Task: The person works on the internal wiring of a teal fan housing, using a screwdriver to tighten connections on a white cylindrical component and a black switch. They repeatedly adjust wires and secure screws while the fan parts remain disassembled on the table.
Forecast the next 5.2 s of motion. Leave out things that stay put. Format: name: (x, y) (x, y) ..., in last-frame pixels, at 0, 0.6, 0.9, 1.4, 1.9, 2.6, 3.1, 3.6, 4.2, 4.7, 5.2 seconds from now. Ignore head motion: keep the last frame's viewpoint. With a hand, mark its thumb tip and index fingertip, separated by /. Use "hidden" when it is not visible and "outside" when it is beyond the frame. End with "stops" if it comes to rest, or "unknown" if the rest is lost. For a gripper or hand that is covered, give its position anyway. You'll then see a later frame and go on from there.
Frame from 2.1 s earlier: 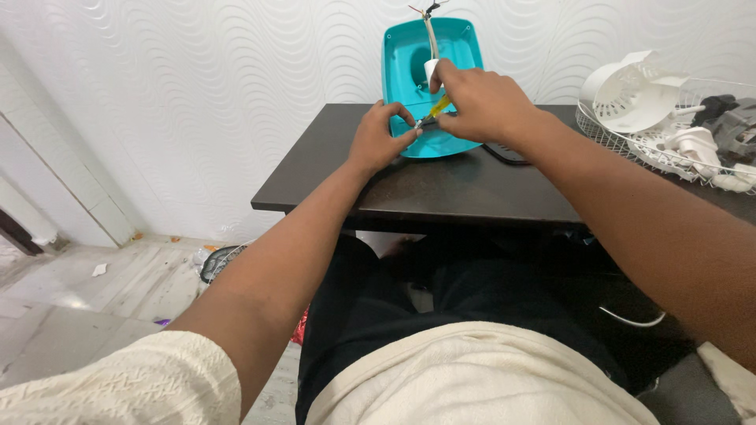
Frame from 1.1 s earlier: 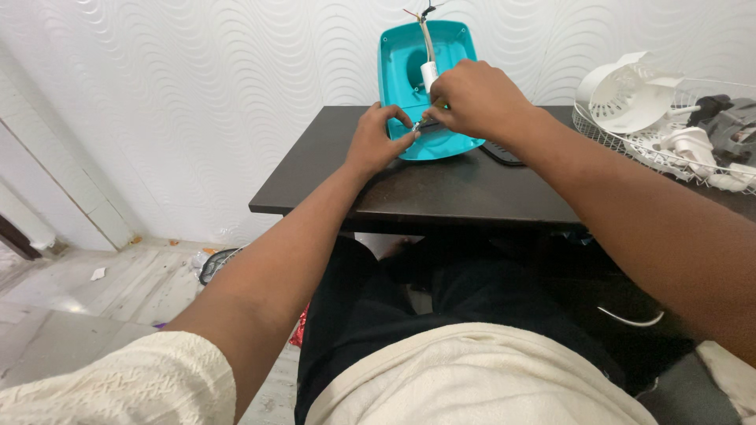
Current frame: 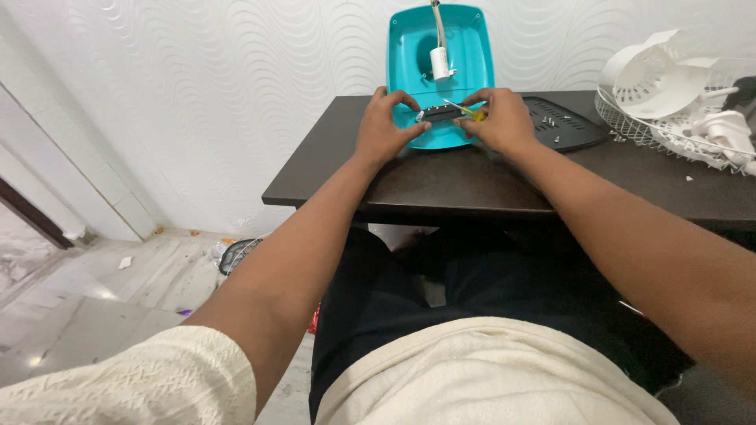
right hand: (458, 126)/(468, 107) (459, 123)/(472, 110) (457, 121)/(475, 111) (459, 123)/(466, 107) (458, 123)/(473, 110) (463, 121)/(467, 103) (462, 120)/(468, 106) (463, 121)/(476, 91) (452, 106)/(456, 99) (443, 112)/(444, 108) (440, 109)/(443, 105)

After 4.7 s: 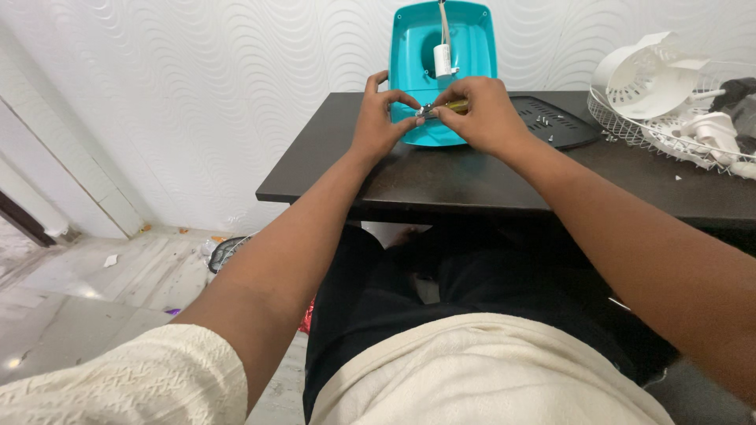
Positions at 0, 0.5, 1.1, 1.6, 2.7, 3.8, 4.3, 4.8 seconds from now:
yellow-handled screwdriver: (452, 106) (450, 104) (440, 96) (434, 104) (434, 104) (474, 78) (469, 121) (471, 117)
left hand: (421, 125)/(415, 108) (421, 125)/(415, 109) (423, 123)/(417, 109) (421, 122)/(415, 109) (419, 124)/(413, 110) (420, 119)/(407, 114) (426, 111)/(418, 105) (446, 134)/(438, 124)
right hand: (437, 110)/(439, 106) (434, 107)/(437, 103) (435, 109)/(436, 99) (434, 103)/(449, 102) (438, 98)/(450, 98) (469, 86)/(478, 74) (451, 132)/(456, 116) (447, 135)/(447, 136)

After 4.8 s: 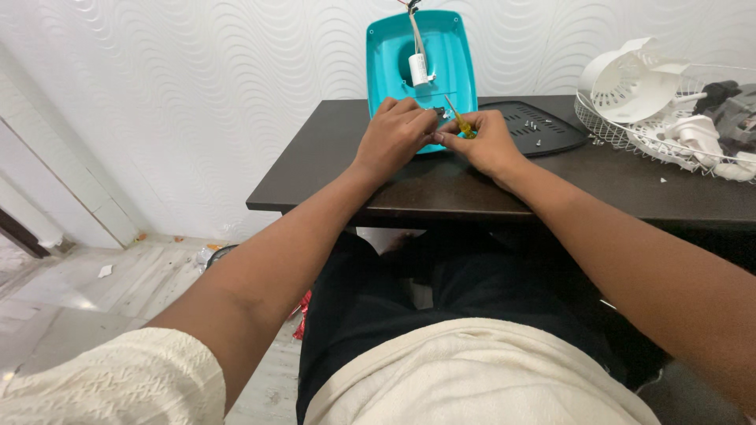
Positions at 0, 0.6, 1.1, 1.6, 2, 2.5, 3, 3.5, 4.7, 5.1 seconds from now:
yellow-handled screwdriver: (461, 120) (466, 118) (533, 91) (534, 100) (461, 107) (450, 113) (452, 113) (455, 108) (455, 115) (445, 122)
left hand: (436, 138)/(428, 128) (440, 137)/(448, 109) (429, 128)/(428, 95) (408, 101)/(398, 82) (408, 139)/(398, 100) (403, 136)/(395, 115) (403, 138)/(391, 121) (404, 134)/(392, 116) stops
right hand: (437, 139)/(438, 140) (444, 138)/(441, 130) (513, 119)/(518, 113) (518, 119)/(523, 110) (447, 123)/(453, 98) (439, 123)/(448, 106) (444, 120)/(440, 101) (459, 114)/(444, 93) (444, 126)/(445, 109) (437, 129)/(440, 112)

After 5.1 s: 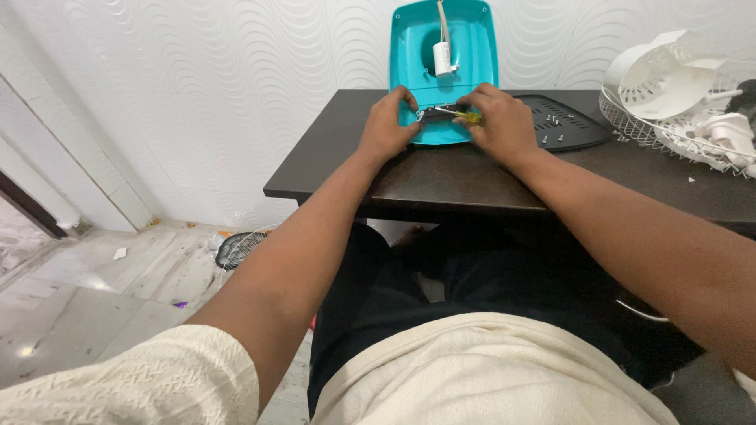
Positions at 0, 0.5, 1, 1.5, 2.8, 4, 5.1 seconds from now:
yellow-handled screwdriver: (464, 116) (470, 114) (470, 113) (468, 114) (468, 114) (571, 127) (478, 119)
left hand: (417, 126)/(409, 107) (416, 124)/(418, 110) (414, 125)/(415, 121) (412, 127)/(414, 117) (434, 112)/(400, 102) stops
right hand: (456, 124)/(460, 106) (458, 120)/(465, 106) (458, 119)/(464, 106) (457, 120)/(464, 106) (452, 125)/(455, 105) (559, 145)/(571, 132) (466, 126)/(466, 118)

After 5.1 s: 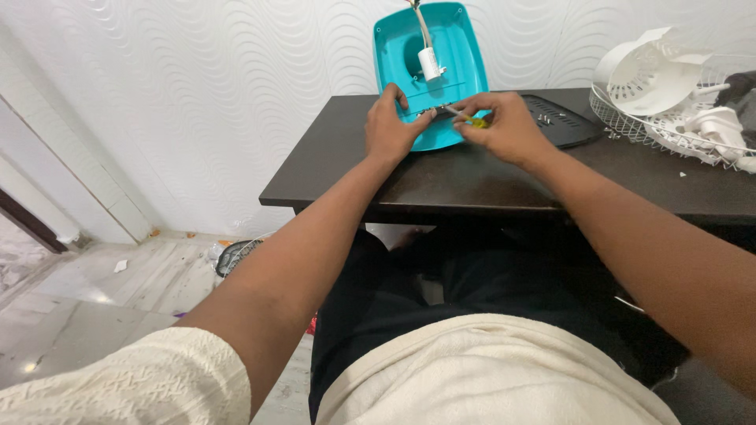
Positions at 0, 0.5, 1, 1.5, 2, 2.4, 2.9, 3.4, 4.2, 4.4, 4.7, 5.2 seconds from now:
yellow-handled screwdriver: (470, 119) (458, 138) (464, 134) (471, 125) (471, 124) (472, 122) (473, 117) (469, 98) (458, 106) stops
left hand: (431, 115)/(400, 109) (426, 111)/(401, 112) (408, 100)/(417, 82) (445, 148)/(438, 99) (443, 154)/(440, 103) stops
right hand: (458, 127)/(458, 119) (453, 145)/(456, 137) (458, 142)/(465, 136) (464, 132)/(473, 130) (464, 132)/(474, 132) (462, 129)/(472, 131) (462, 124)/(464, 123) (445, 117)/(451, 113) (440, 117)/(440, 115) stops

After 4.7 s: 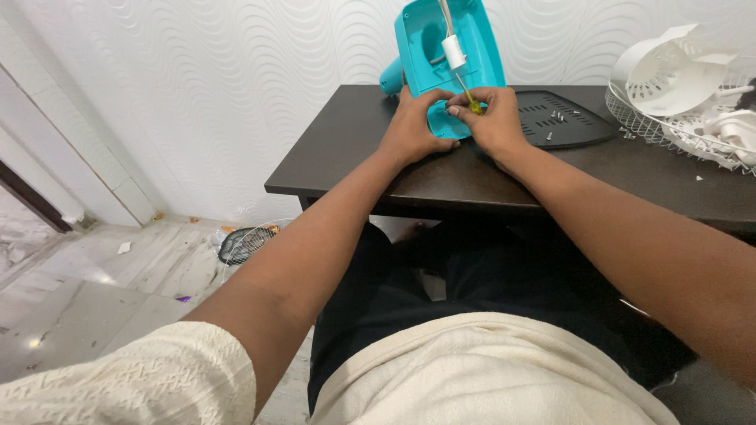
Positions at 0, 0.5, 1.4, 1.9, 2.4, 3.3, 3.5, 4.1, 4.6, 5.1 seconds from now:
yellow-handled screwdriver: (470, 98) (471, 99) (465, 105) (472, 110) (484, 109) (476, 106) (479, 108) (472, 101) (466, 102) (463, 104)
right hand: (451, 111)/(452, 106) (452, 111)/(453, 106) (450, 111)/(454, 104) (457, 114)/(469, 98) (478, 118)/(477, 104) (470, 113)/(475, 101) (475, 116)/(477, 99) (466, 103)/(478, 95) stops

